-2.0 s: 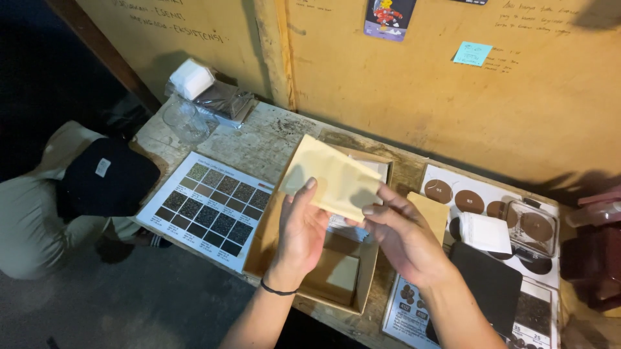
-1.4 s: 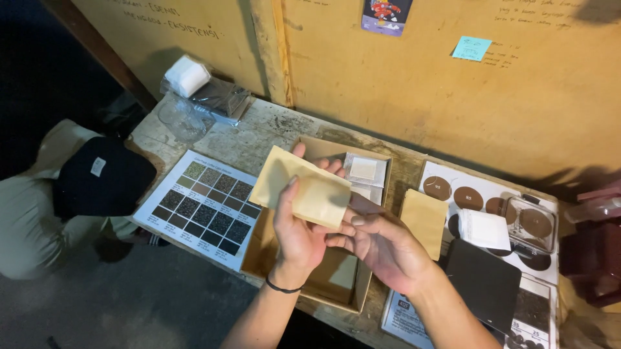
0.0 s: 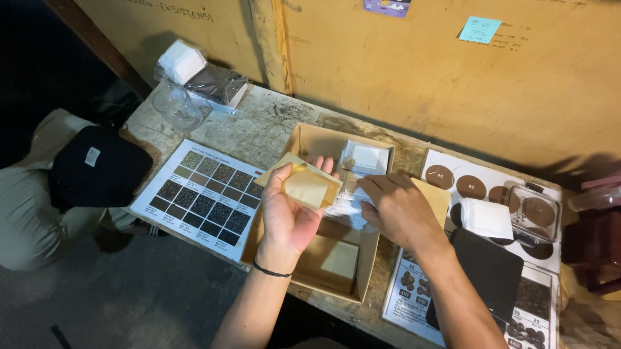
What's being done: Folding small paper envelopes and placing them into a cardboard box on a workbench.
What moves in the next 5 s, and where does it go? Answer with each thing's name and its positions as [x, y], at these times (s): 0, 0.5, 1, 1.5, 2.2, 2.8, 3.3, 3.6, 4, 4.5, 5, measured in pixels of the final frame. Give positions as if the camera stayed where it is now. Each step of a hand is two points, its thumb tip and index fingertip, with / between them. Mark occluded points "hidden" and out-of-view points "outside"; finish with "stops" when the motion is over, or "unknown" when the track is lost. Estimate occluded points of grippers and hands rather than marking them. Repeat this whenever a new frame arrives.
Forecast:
tan kraft paper envelope: [303, 183] [298, 182] [294, 181] [296, 179] [295, 174] [293, 173] [300, 174] [305, 174] [308, 177] stops
white filter sachet: [351, 202] [351, 202] [345, 199] [347, 196] [367, 179] [351, 216] [354, 222] stops
left hand: [291, 162]/[310, 159] [287, 163]/[306, 158] [283, 161]/[301, 155] [282, 160]/[304, 152] [273, 157]/[296, 145] [275, 158]/[295, 131] [281, 157]/[304, 133] [285, 154]/[310, 132] [287, 153]/[314, 135] stops
right hand: [365, 209]/[367, 190] [369, 205]/[360, 195] [362, 213]/[361, 214] [373, 226]/[377, 228] [377, 178]/[374, 170] [356, 196]/[348, 196] [359, 188]/[352, 201] [358, 192]/[355, 204] [358, 194]/[353, 204] stops

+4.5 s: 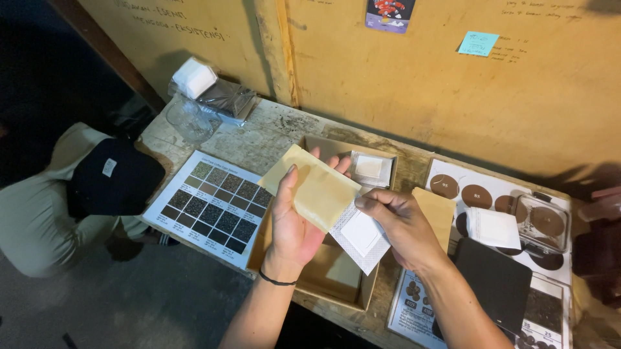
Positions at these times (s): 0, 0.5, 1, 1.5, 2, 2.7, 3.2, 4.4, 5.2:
left hand: [293, 165]/[318, 147] [293, 165]/[318, 147] [293, 172]/[316, 148] [290, 174]/[318, 150] [292, 176]/[318, 152] stops
right hand: [358, 199]/[352, 211] [356, 203]/[354, 212] [352, 206]/[350, 209] [352, 206]/[352, 209] [351, 203]/[353, 212] [347, 204]/[351, 220] [346, 204]/[348, 226] [348, 208]/[348, 207] [348, 215]/[353, 195]

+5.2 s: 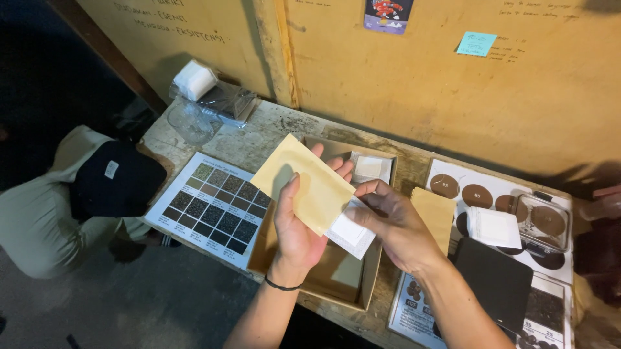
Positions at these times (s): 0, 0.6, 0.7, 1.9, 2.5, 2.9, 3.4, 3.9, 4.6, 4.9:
tan kraft paper envelope: [304, 184] [301, 180] [301, 178] [317, 170] [291, 185] [291, 187] [296, 187] [298, 187] [292, 187] [292, 189]
white filter sachet: [349, 225] [351, 221] [352, 220] [377, 205] [349, 211] [344, 212] [345, 212] [344, 214] [337, 217] [340, 217]
left hand: [294, 174]/[316, 147] [301, 178]/[317, 145] [284, 172]/[305, 138] [325, 182]/[294, 155] [294, 188]/[301, 155] [292, 194]/[304, 158] [292, 190]/[317, 156] [298, 191]/[314, 157] [295, 196]/[322, 164] [297, 198]/[322, 165]
right hand: [346, 213]/[351, 194] [344, 220]/[354, 198] [345, 220]/[355, 198] [360, 201]/[360, 194] [344, 210]/[349, 211] [339, 216]/[338, 217] [344, 214]/[341, 221] [343, 212]/[341, 222] [334, 227]/[339, 225] [340, 224]/[344, 223]

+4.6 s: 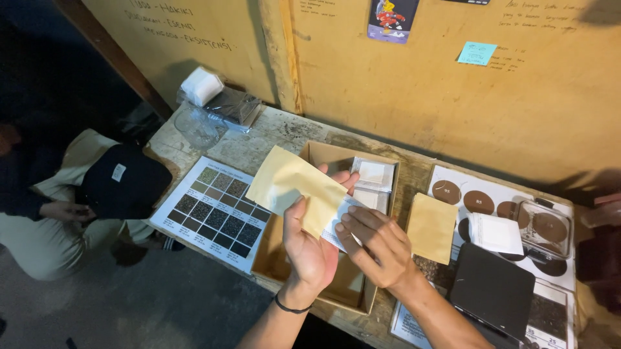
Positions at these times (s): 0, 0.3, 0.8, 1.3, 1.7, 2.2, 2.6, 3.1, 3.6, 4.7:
tan kraft paper envelope: [297, 191] [297, 192] [298, 194] [320, 178] [336, 156] [331, 159] [331, 157] [338, 161] [331, 160] [328, 171]
white filter sachet: [341, 220] [343, 221] [346, 221] [376, 223] [377, 209] [377, 205] [377, 205] [379, 205] [374, 204] [374, 200]
left hand: [300, 199]/[326, 168] [302, 201]/[327, 170] [307, 204]/[325, 170] [332, 209]/[325, 168] [330, 192]/[338, 200] [331, 191]/[332, 211] [329, 195]/[334, 210] [339, 197]/[340, 210] [330, 197]/[333, 207] [336, 197]/[340, 222]
right hand: [338, 230]/[342, 228] [343, 227]/[348, 226] [344, 230]/[347, 223] [356, 212]/[363, 202] [368, 200]/[370, 188] [369, 200]/[373, 185] [369, 197]/[374, 184] [371, 194]/[376, 180] [366, 195]/[373, 182] [367, 201]/[369, 189]

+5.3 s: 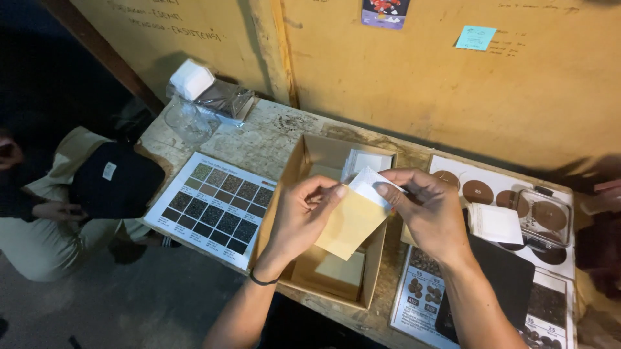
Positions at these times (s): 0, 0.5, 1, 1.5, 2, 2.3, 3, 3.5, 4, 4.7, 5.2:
tan kraft paper envelope: [349, 222] [347, 219] [345, 217] [341, 219] [344, 216] [348, 218] [343, 188] [348, 187] [350, 198] [344, 209] [338, 195]
left hand: [340, 191]/[342, 192] [343, 188]/[346, 190] [342, 187]/[344, 188] [344, 188]/[347, 188] [348, 188]/[349, 187] [351, 189]/[354, 187] [322, 179]/[313, 162] [332, 191]/[330, 188] [336, 201]/[333, 205] [334, 198]/[326, 205] [340, 208]/[337, 204]
right hand: [379, 190]/[380, 178] [372, 200]/[370, 187] [378, 199]/[369, 189] [370, 211]/[356, 197] [363, 221]/[356, 206] [348, 222]/[351, 174] [343, 206]/[348, 202] [341, 193]/[340, 198] [351, 203]/[354, 187] [361, 194]/[362, 197] [333, 202]/[335, 190]

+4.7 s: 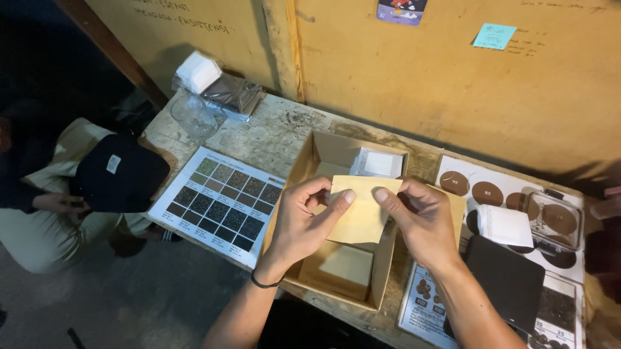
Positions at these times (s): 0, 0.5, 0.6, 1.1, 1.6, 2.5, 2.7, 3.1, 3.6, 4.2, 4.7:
tan kraft paper envelope: [361, 208] [358, 195] [358, 194] [342, 193] [342, 206] [333, 260] [331, 259] [327, 256] [329, 258] [347, 256] [347, 256]
left hand: [351, 197]/[342, 204] [359, 208]/[355, 204] [352, 209]/[347, 208] [341, 221]/[339, 203] [332, 215]/[330, 191] [316, 252]/[321, 238] [314, 257]/[318, 237] [311, 249]/[315, 238] [312, 251]/[319, 235] [354, 208]/[356, 201] [378, 204]/[384, 202]
right hand: [378, 194]/[378, 197] [351, 202]/[351, 189] [350, 203]/[350, 189] [344, 216]/[339, 196] [350, 224]/[347, 208] [358, 262]/[355, 254] [348, 261]/[354, 250] [341, 267]/[347, 251] [341, 264]/[345, 250] [434, 218]/[433, 204] [431, 218]/[446, 181]

